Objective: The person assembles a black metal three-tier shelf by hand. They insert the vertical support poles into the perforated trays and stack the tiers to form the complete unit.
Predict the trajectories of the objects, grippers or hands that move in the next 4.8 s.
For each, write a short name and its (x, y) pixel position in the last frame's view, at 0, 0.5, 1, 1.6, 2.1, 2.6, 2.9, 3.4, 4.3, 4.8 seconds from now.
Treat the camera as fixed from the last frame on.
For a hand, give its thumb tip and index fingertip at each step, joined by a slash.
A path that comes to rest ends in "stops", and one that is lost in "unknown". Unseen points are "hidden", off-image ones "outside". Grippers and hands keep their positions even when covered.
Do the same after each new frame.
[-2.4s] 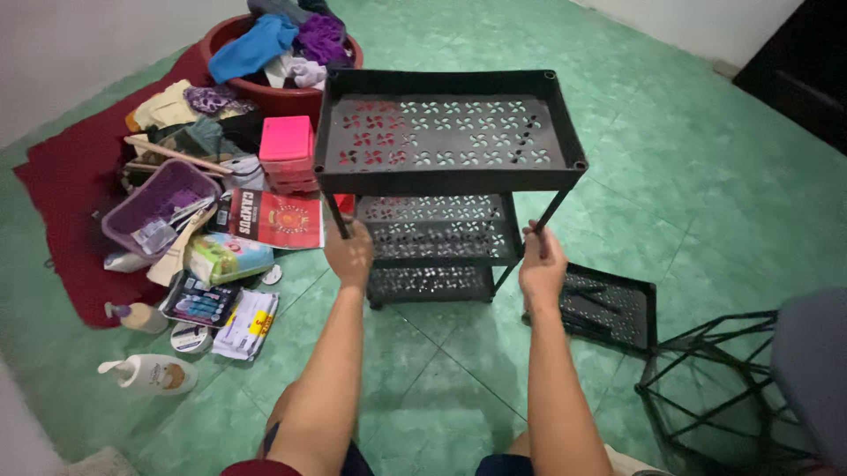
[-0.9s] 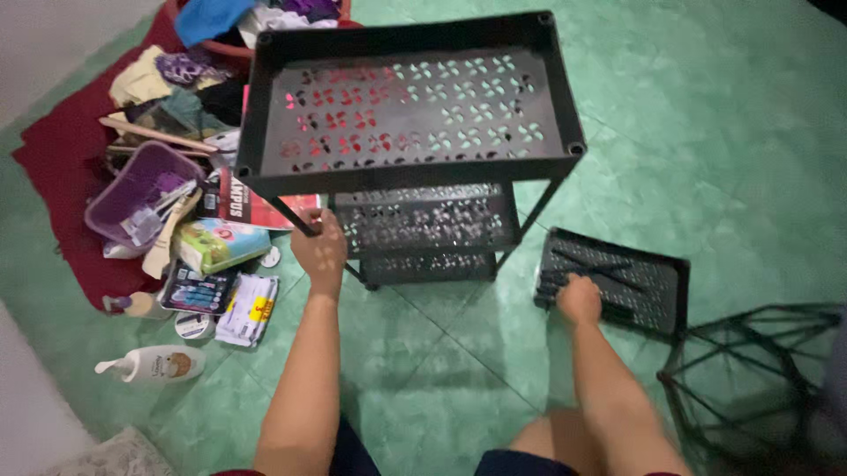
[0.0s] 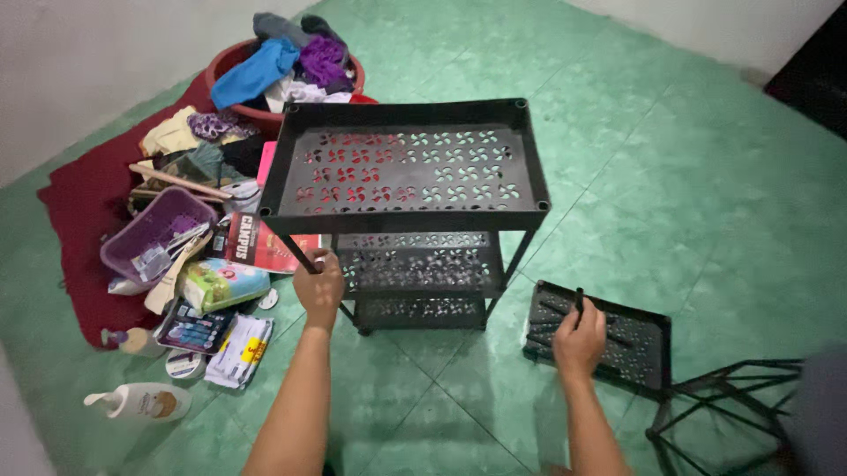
black three-tier shelf: (413, 222) (415, 240) (421, 258) (423, 273) (425, 268) (422, 266) (421, 266) (422, 263) (417, 242) (417, 243)
black support pole: (578, 312) (563, 373) (500, 365) (422, 366) (426, 358) (440, 350) (424, 355) (431, 347) (471, 400) (508, 377)
left hand: (332, 257)/(325, 252) (281, 204)/(275, 191) (302, 257)/(289, 231) (295, 306)/(276, 268) (295, 305)/(277, 267) (296, 299)/(279, 263) (295, 297)/(278, 262) (295, 293)/(281, 261) (314, 214)/(300, 202) (307, 212)/(315, 211)
right hand: (573, 311)/(582, 298) (556, 336)/(546, 339) (493, 330)/(477, 334) (474, 299)/(465, 299) (489, 291)/(470, 291) (497, 284)/(480, 284) (476, 288)/(464, 291) (487, 285)/(472, 282) (502, 357)/(486, 344) (528, 380)/(506, 366)

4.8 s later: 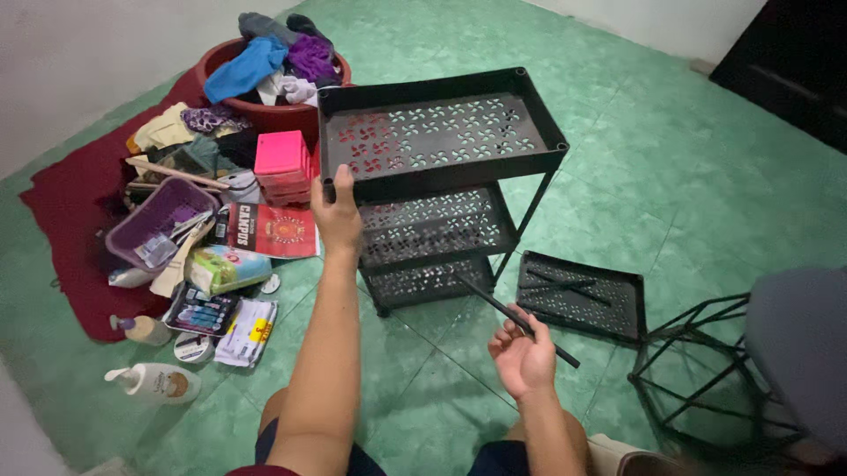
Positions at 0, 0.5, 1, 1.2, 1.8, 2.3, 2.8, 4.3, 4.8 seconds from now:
black three-tier shelf: (437, 198) (444, 204) (450, 212) (441, 211) (403, 271) (425, 256) (409, 282) (401, 301) (404, 298)
black support pole: (516, 319) (560, 324) (559, 326) (523, 335) (434, 358) (407, 368) (414, 365) (403, 346) (403, 345)
left hand: (344, 172)/(346, 175) (349, 163)/(357, 180) (358, 166)/(365, 182) (366, 168)/(369, 184) (317, 201)/(320, 193) (378, 264)/(395, 267) (369, 301)/(380, 302) (396, 324)/(405, 295) (398, 316)/(403, 299)
right hand: (533, 319)/(514, 310) (575, 322)/(558, 313) (568, 324)/(558, 318) (529, 337)/(521, 329) (435, 341)/(431, 337) (418, 333)/(423, 329) (428, 342)/(418, 333) (408, 330)/(427, 310) (408, 329)/(425, 309)

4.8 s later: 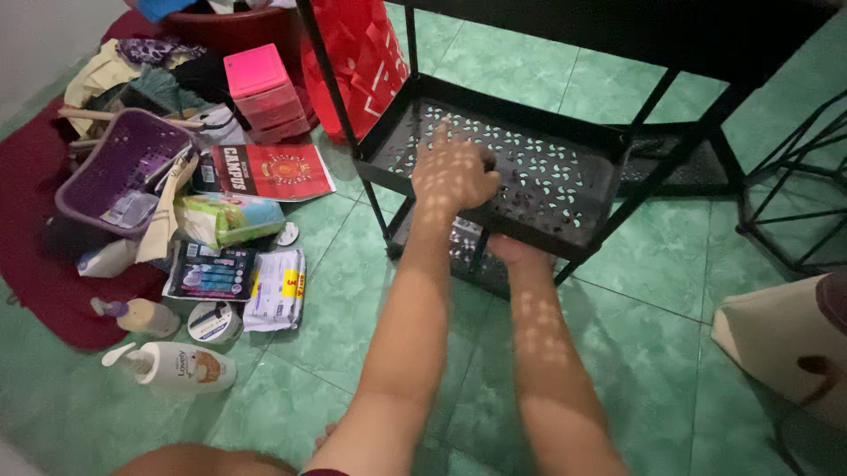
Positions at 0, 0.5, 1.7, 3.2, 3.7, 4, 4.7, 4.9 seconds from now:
black three-tier shelf: (496, 152) (495, 136) (494, 125) (459, 113) (441, 110) (423, 111) (394, 119) (391, 127)
black support pole: (480, 249) (489, 308) (612, 199) (581, 176) (572, 170) (566, 172) (680, 111) (673, 141)
black support pole: hidden hidden hidden hidden hidden hidden (626, 229) (588, 239)
left hand: (496, 177)/(491, 159) (481, 121)/(471, 121) (606, 191)/(583, 178) (474, 167)/(478, 134) (447, 153)/(442, 114) (415, 145)/(399, 121) (333, 119)/(296, 115) (424, 167)/(407, 169)
right hand: (485, 222)/(499, 194) (482, 308)/(473, 284) (608, 205)/(627, 188) (585, 212)/(587, 205) (600, 189)/(599, 176) (597, 185)/(597, 175) (656, 134)/(649, 138) (625, 176)/(614, 179)

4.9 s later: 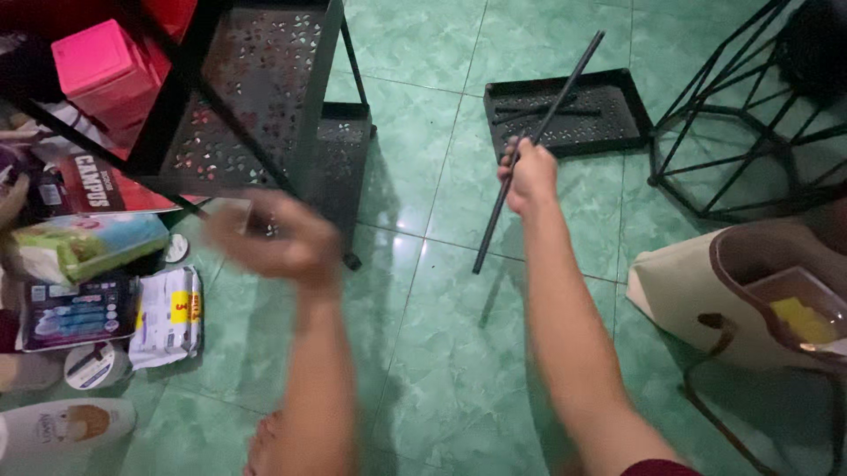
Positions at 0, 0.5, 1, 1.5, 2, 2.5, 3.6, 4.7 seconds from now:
black support pole: (566, 90) (551, 144) (446, 207) (442, 218) (440, 208) (436, 206) (479, 216) hidden
black support pole: (498, 209) (477, 193) (444, 212) (435, 214) (435, 205) (430, 205) (470, 216) hidden
bunch of black support poles: (543, 108) (543, 108) (543, 108) (543, 108) (540, 92) (546, 38) (494, 268) (350, 209)
left hand: (260, 192)/(237, 201) (469, 216)/(479, 223) (438, 214)/(450, 224) (446, 220)/(445, 236) (454, 207)/(446, 234) (452, 204)/(443, 232) (471, 242)/(492, 237) (429, 194)/(432, 179)
right hand: (524, 136)/(514, 140) (519, 177)/(504, 178) (440, 257)/(439, 270) (496, 213)/(491, 213) (547, 118)/(543, 89) (549, 68)/(554, 60) (519, 222)/(516, 207) (493, 231)/(446, 216)

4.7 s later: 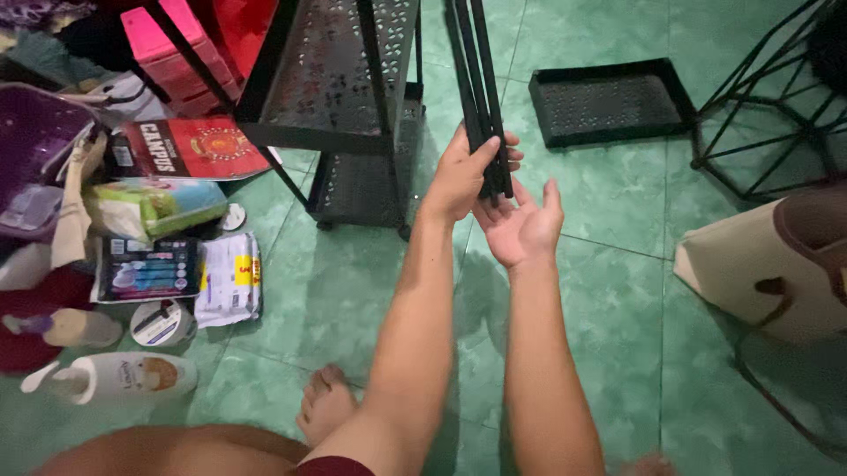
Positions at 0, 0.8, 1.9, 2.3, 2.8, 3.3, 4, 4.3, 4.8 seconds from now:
bunch of black support poles: (479, 99) (499, 118) (553, 130) (563, 148) (466, 149) (467, 175) (463, 201) (466, 203) (468, 210)
left hand: (497, 143)/(499, 130) (528, 153)/(530, 127) (576, 148)/(594, 124) (605, 167)/(574, 169) (481, 109)/(477, 137) (481, 133)/(483, 155) (468, 166)/(477, 194) (471, 187)/(468, 207) (478, 205)/(455, 205)
right hand: (554, 184)/(503, 174) (533, 189)/(508, 167) (531, 166)/(513, 157) (543, 170)/(519, 160) (521, 185)/(499, 191) (517, 194)/(501, 198) (481, 232)/(483, 224) (475, 234)/(482, 221) (479, 236)/(491, 219)

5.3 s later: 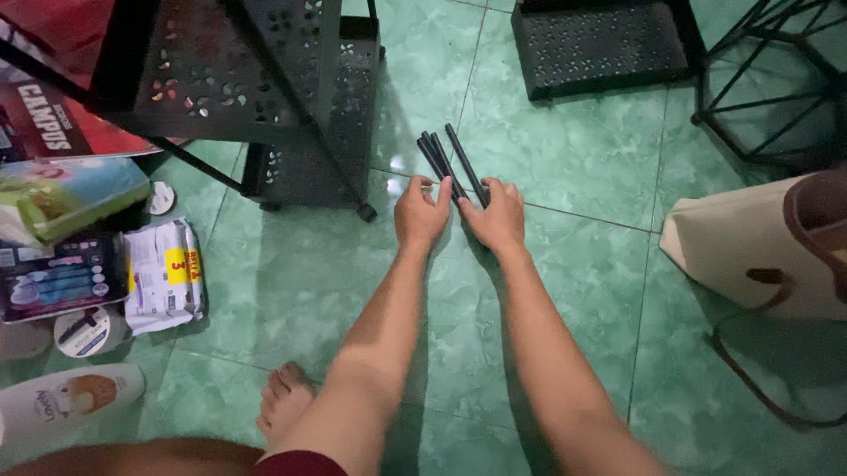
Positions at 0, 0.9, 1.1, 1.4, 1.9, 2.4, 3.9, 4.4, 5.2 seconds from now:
black perforated tray: (606, 46) (616, 33) (612, 25) outside outside outside (631, 35) (565, 116) (526, 182)
bunch of black support poles: (454, 176) (466, 199) stops
left hand: (449, 181)/(430, 186) (447, 186)/(419, 176) (445, 183)/(417, 174) (419, 171)/(417, 178) (501, 78)/outside (484, 80)/(456, 32) (383, 116)/(404, 89) (358, 99)/(399, 98) (405, 105)/(458, 112)
right hand: (462, 202)/(486, 182) (532, 103)/(557, 92) (547, 96)/(569, 89) (545, 113)/(569, 110) (562, 196)/(597, 198) (588, 221)/(629, 226) (671, 181)/(693, 174) (615, 210)/(632, 203) (518, 225)/(529, 226)

